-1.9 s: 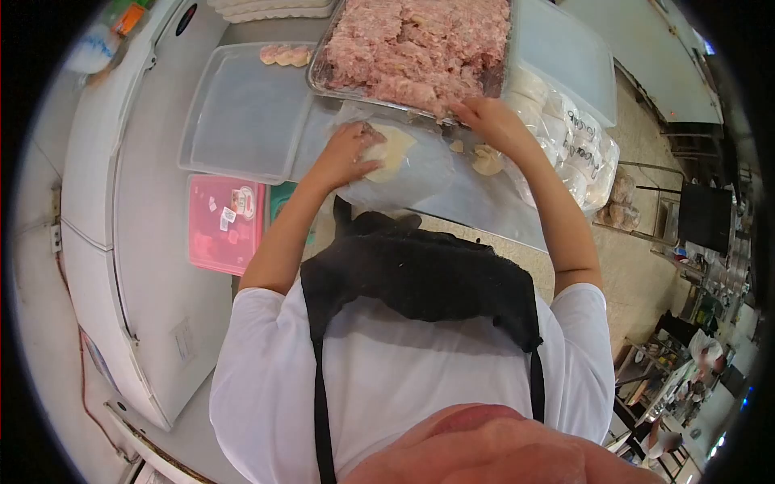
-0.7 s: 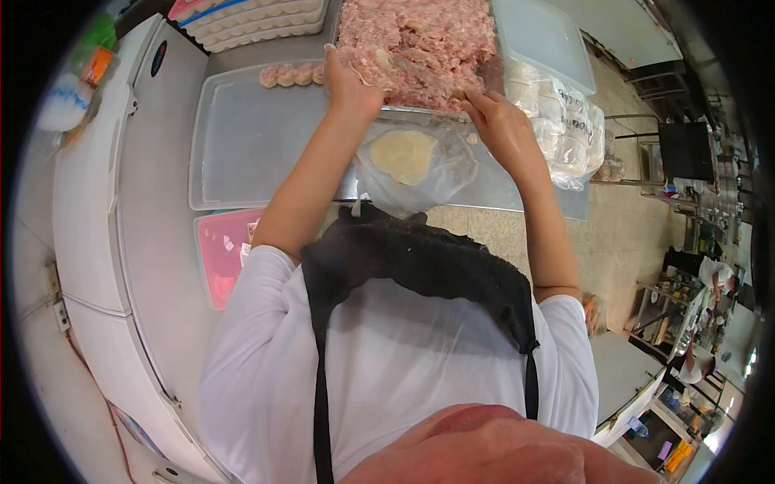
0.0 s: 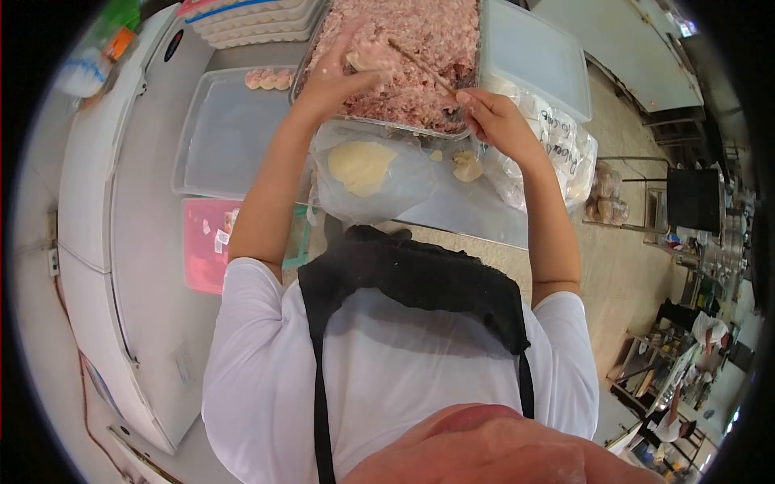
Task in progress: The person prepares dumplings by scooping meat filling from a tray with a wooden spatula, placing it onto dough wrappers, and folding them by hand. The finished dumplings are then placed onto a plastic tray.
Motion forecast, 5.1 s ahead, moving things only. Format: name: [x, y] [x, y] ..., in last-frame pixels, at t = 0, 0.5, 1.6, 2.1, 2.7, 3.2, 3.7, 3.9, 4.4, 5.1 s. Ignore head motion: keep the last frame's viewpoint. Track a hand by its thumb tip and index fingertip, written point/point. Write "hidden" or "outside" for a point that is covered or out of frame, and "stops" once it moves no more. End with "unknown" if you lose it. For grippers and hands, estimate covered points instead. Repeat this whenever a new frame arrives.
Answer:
wooden spatula: [424, 67] [417, 89] [364, 68] [244, 93] [351, 98] [416, 108] [404, 119] [413, 108] [411, 96] [384, 93]
dumpling wrapper with meat filling: [367, 57] [358, 79] [281, 79] [228, 100] [231, 83] [245, 78] stops
dumpling wrapper with meat filling: hidden hidden hidden hidden hidden hidden [365, 168] [366, 167] [335, 122] [360, 62]
left hand: [380, 69]/[374, 38] [375, 97]/[362, 76] [293, 96]/[294, 66] [237, 112]/[238, 89] [234, 92]/[227, 75] [246, 86]/[240, 65] [353, 159]/[355, 148] [354, 163]/[355, 156] [321, 103]/[328, 95] [322, 29]/[367, 31]
right hand: [459, 97]/[448, 103] [455, 103]/[451, 90] [384, 86]/[386, 93] [275, 98]/[282, 84] [362, 134]/[369, 130] [443, 126]/[459, 131] [422, 124]/[437, 128] [436, 105]/[445, 110] [433, 101]/[438, 115] [412, 133]/[418, 121]

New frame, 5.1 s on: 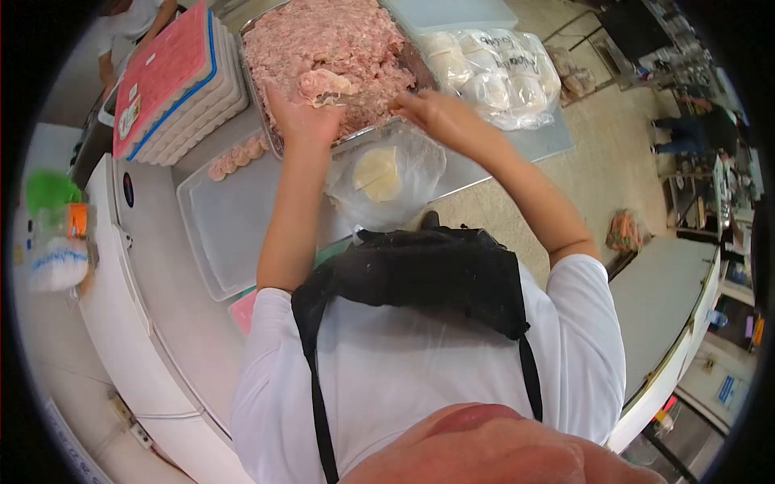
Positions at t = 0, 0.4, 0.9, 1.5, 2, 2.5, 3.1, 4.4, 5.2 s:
wooden spatula: [361, 100] [365, 71] [369, 101] [386, 84] [396, 80] [383, 87] [312, 154] [384, 94] [392, 106]
dumpling wrapper with meat filling: [322, 87] [314, 78] [314, 103] [319, 96] [321, 97] [327, 115] [215, 210] [205, 178] [205, 178]
dumpling wrapper with meat filling: hidden hidden hidden hidden hidden hidden hidden [381, 172] [347, 155]
left hand: [269, 80]/[305, 61] [282, 70]/[306, 58] [328, 107]/[317, 80] [339, 104]/[321, 75] [347, 96]/[314, 81] [353, 120]/[323, 96] [230, 217]/[215, 200] [388, 175]/[384, 164] [346, 155]/[344, 147]
right hand: [407, 118]/[403, 106] [411, 97]/[405, 88] [412, 113]/[407, 100] [427, 101]/[411, 92] [438, 85]/[432, 82] [441, 86]/[429, 74] [364, 163]/[359, 148] [404, 88]/[418, 82] [416, 99]/[427, 102]

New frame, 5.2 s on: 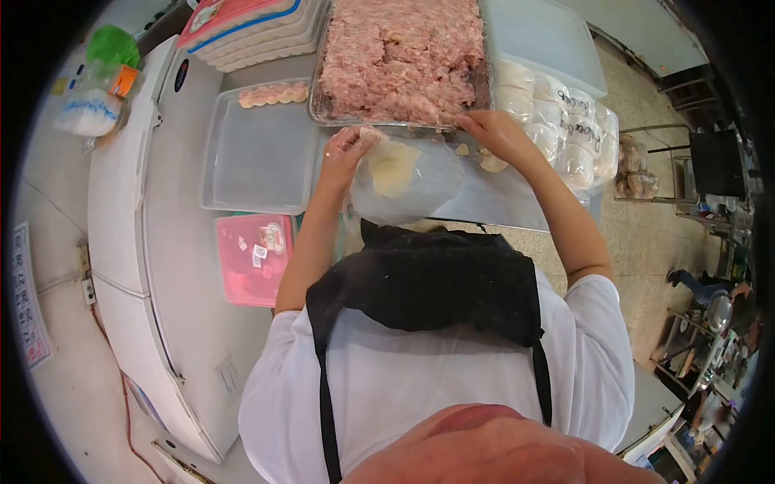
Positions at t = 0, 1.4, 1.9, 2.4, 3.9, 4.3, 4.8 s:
wooden spatula: [434, 114] [445, 80] [433, 99] [458, 79] [387, 128] [440, 104] [430, 116]
dumpling wrapper with meat filling: [371, 139] [370, 67] [395, 100] [367, 95] [238, 100] stops
left hand: [368, 139]/[372, 130] [381, 73]/[377, 40] [416, 114]/[403, 80] [392, 114]/[356, 79] [242, 98]/[229, 79] [255, 100]/[256, 88] [397, 162]/[395, 152]
right hand: [458, 118]/[470, 125] [476, 101]/[473, 110] [482, 108]/[475, 97] [504, 98]/[498, 89] [408, 173]/[413, 166] [478, 121]/[492, 123] [463, 125]/[478, 128]

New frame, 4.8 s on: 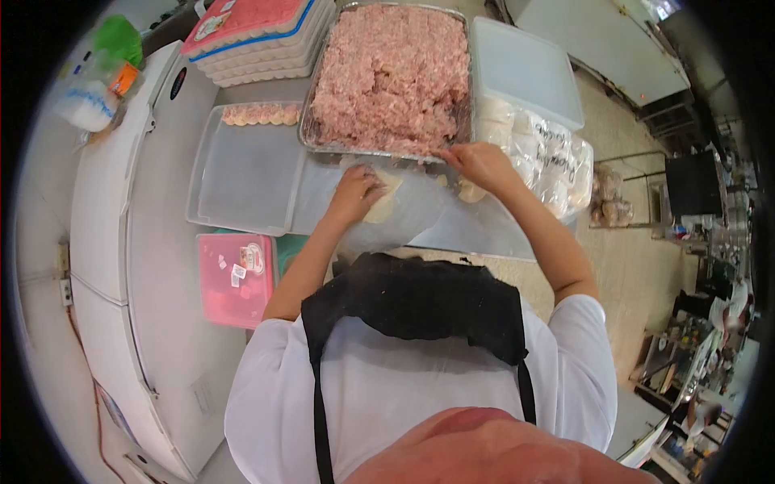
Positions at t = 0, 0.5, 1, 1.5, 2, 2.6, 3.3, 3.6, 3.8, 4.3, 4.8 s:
wooden spatula: [414, 148] [429, 145] [370, 87] [361, 97] [410, 112] [422, 126] [390, 124] [324, 141] [359, 130] [396, 160] [402, 154]
dumpling wrapper with meat filling: [380, 196] [346, 159] [357, 90] [331, 96] [371, 110] [373, 121] [343, 122] [291, 134] [243, 138] [216, 115] [214, 113]
left hand: [380, 190]/[378, 180] [338, 149]/[344, 139] [316, 77]/[349, 69] [294, 71]/[333, 71] [394, 128]/[379, 83] [397, 132]/[379, 113] [363, 138]/[343, 101] [308, 150]/[306, 119] [253, 151]/[251, 130] [222, 115]/[209, 95] [215, 117]/[202, 98]
right hand: [445, 157]/[459, 160] [443, 146]/[454, 153] [393, 120]/[395, 110] [403, 128]/[399, 111] [461, 139]/[457, 133] [461, 135]/[455, 125] [445, 137]/[439, 121] [366, 158]/[370, 144] [390, 161]/[396, 151] [407, 202]/[409, 195] [416, 195]/[417, 189]

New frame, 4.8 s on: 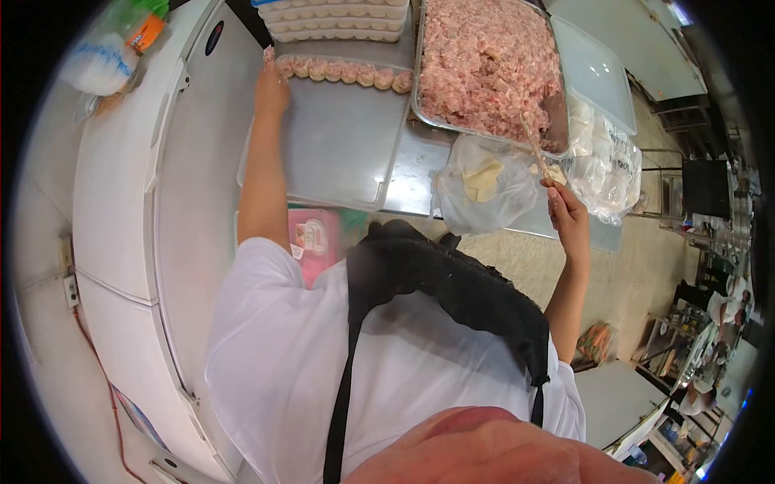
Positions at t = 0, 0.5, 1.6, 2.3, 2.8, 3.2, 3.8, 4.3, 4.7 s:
wooden spatula: [535, 148] [521, 114] [523, 141] [543, 137] [538, 120] [524, 123] [509, 110] [537, 110] [539, 116]
dumpling wrapper with meat filling: hidden hidden [491, 181] [499, 177] [503, 188] [484, 183] [468, 171] [500, 128] [491, 94]
left hand: [285, 72]/[272, 46] [531, 158]/[517, 119] [422, 161]/[427, 145] [507, 162]/[506, 154] [501, 176]/[498, 169] [491, 185]/[497, 179] [480, 176]/[486, 172] [477, 103]/[494, 103] [445, 69]/[476, 62]
right hand: [551, 190]/[543, 182] [558, 144]/[552, 138] [543, 146]/[549, 147] [575, 138]/[584, 145] [555, 121]/[564, 125] [541, 126]/[542, 127] [531, 114]/[536, 118] [550, 120]/[547, 122] [568, 135]/[565, 124]

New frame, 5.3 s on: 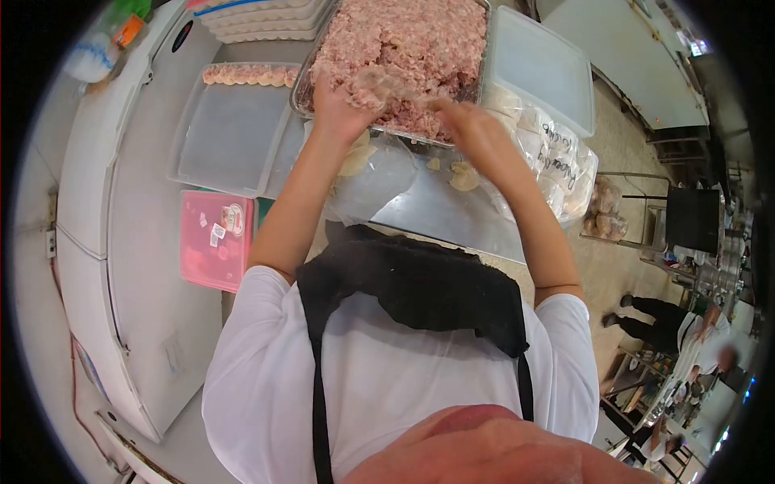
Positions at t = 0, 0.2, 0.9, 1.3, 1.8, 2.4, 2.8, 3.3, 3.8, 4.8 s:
wooden spatula: [412, 96] [413, 99] [333, 87] [400, 103] [402, 95] [394, 105] [325, 99] [346, 100] [412, 133] [423, 125]
dumpling wrapper with meat filling: [367, 88] [362, 87] [326, 71] [331, 77] [361, 81] [356, 95] [291, 95] [229, 99] [282, 87] [289, 92]
left hand: [322, 68]/[366, 64] [326, 56]/[362, 52] [334, 97]/[348, 70] [350, 83]/[343, 56] [374, 102]/[370, 77] [371, 116]/[361, 73] [311, 112]/[303, 88] [243, 111]/[246, 89] [293, 96]/[283, 65] [323, 137]/[326, 135]
right hand: [442, 121]/[437, 107] [458, 122]/[456, 106] [380, 119]/[384, 106] [426, 124]/[431, 114] [440, 127]/[443, 113] [440, 138]/[438, 125] [374, 116]/[380, 102] [365, 137]/[375, 126] [427, 174]/[429, 174] [444, 131]/[453, 138]

